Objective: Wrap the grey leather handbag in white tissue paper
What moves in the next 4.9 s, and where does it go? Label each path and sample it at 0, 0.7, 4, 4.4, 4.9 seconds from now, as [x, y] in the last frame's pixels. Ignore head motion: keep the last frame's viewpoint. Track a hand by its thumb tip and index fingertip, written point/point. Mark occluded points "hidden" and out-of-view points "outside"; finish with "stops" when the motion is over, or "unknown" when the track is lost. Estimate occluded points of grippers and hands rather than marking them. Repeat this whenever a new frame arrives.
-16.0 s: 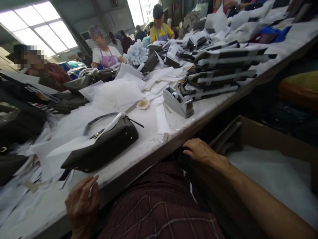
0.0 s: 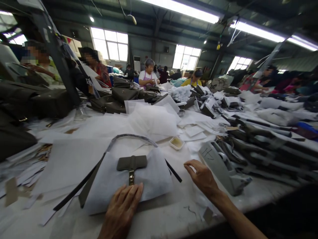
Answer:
white tissue paper sheet: [130, 184] [130, 180] [138, 179] [133, 181] [133, 183]
folded white foam pad: hidden hidden [143, 138] [130, 169] [126, 180]
right hand: [186, 166]/[183, 166] [188, 144]/[191, 145] [156, 143]/[152, 138] [140, 176]/[133, 164] [135, 186]/[132, 171]

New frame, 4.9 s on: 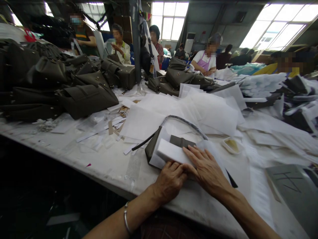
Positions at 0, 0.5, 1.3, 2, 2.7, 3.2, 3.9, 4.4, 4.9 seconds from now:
grey leather handbag: [180, 153] [181, 153] [181, 152] [179, 151] [181, 151] [182, 151] [181, 151] [185, 150] [191, 153]
white tissue paper sheet: [183, 158] [182, 158] [182, 156] [178, 158] [181, 157] [183, 158] [183, 157] [189, 158] [196, 162]
folded white foam pad: [178, 153] [179, 157] [180, 156] [178, 154] [184, 153] [183, 153] [184, 153] [187, 154] [194, 158]
left hand: [186, 175]/[190, 170] [187, 183]/[197, 179] [194, 174]/[197, 165] [189, 172]/[195, 164] [191, 168]/[199, 164] [193, 168]/[201, 162] [191, 168]/[209, 163] [189, 172]/[207, 166] [196, 172]/[219, 170]
right hand: [186, 162]/[184, 149] [184, 164]/[179, 154] [196, 174]/[195, 162] [198, 177]/[199, 163] [212, 174]/[204, 163] [231, 155]/[228, 145] [276, 171]/[272, 166] outside outside

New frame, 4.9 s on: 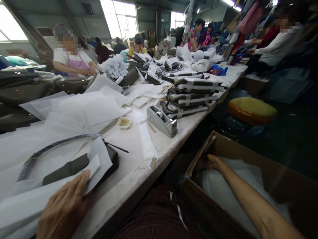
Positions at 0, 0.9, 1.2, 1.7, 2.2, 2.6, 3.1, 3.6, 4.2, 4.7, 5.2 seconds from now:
grey leather handbag: [65, 183] [64, 189] [64, 187] [61, 189] [61, 191] [62, 192] [53, 193] [40, 198] [44, 194] [44, 197] [50, 195]
white tissue paper sheet: [60, 193] [61, 180] [61, 179] [67, 189] [58, 199] [65, 193] [48, 189] [32, 210] [43, 205] [44, 205] [48, 205]
folded white foam pad: [50, 195] [62, 181] [62, 182] [64, 188] [55, 197] [64, 190] [50, 187] [33, 206] [38, 202] [42, 201] [48, 200]
white foam sheet: hidden [139, 185] [83, 197] [78, 208] [53, 228] [56, 225] [59, 216] [34, 236] [43, 233] stops
thin white tissue strip: hidden hidden hidden hidden hidden hidden hidden hidden [146, 144] [140, 141] [66, 221]
left hand: [87, 188]/[88, 172] [72, 192]/[88, 177] [67, 194]/[86, 179] [85, 191]/[89, 175] [85, 194]/[90, 177] [87, 189]/[90, 175] [75, 188]/[79, 174] [53, 206]/[69, 184] [62, 203]/[74, 184] [64, 203]/[73, 185] [75, 200]/[77, 185]
right hand: [201, 149]/[201, 151] [166, 155]/[166, 153] [100, 186]/[112, 171] [107, 173]/[116, 164] [94, 191]/[72, 191] [100, 180]/[83, 178] [85, 174]/[77, 171] [80, 192]/[73, 187] [142, 137]/[144, 137] [141, 130]/[145, 129] [74, 227]/[75, 224]

